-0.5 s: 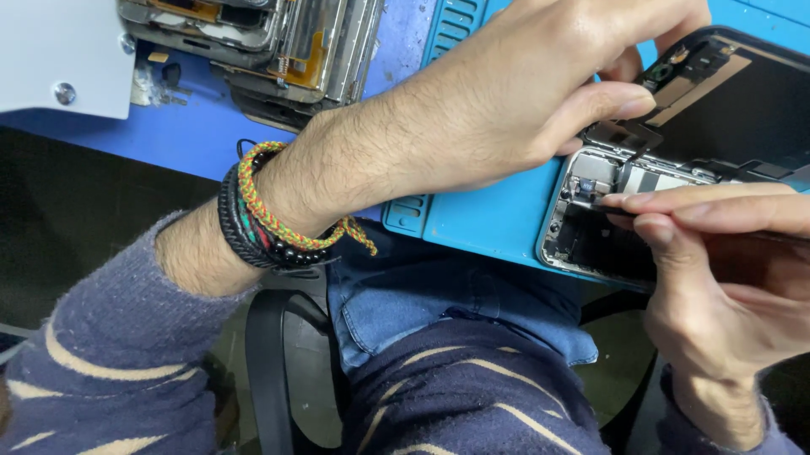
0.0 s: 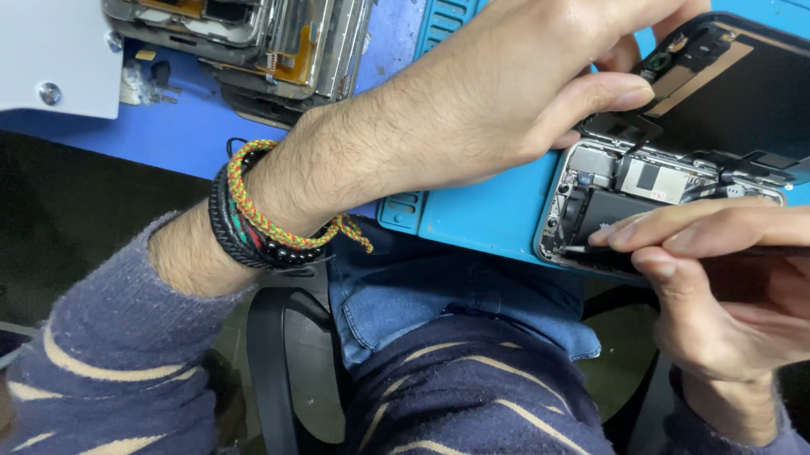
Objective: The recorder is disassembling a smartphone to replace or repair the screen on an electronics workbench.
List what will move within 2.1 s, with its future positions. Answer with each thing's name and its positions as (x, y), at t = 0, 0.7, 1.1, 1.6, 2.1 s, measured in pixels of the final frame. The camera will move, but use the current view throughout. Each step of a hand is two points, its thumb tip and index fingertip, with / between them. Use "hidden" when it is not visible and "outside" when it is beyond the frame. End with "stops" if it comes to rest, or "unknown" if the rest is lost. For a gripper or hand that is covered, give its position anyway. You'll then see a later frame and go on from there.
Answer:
black tweezers: (702, 253) (733, 299) (748, 295) (786, 285) hidden
thin adhesive seal strip: hidden (574, 285) (593, 296) (633, 299) (734, 327)
left hand: (625, 93)/(680, 12) (641, 75)/(640, 77) (648, 74)/(634, 76) (641, 75)/(631, 73) (635, 75)/(619, 79)
right hand: (654, 224)/(669, 261) (673, 309)/(695, 299) (738, 312)/(707, 275) (809, 283)/(757, 230) outside/(787, 303)

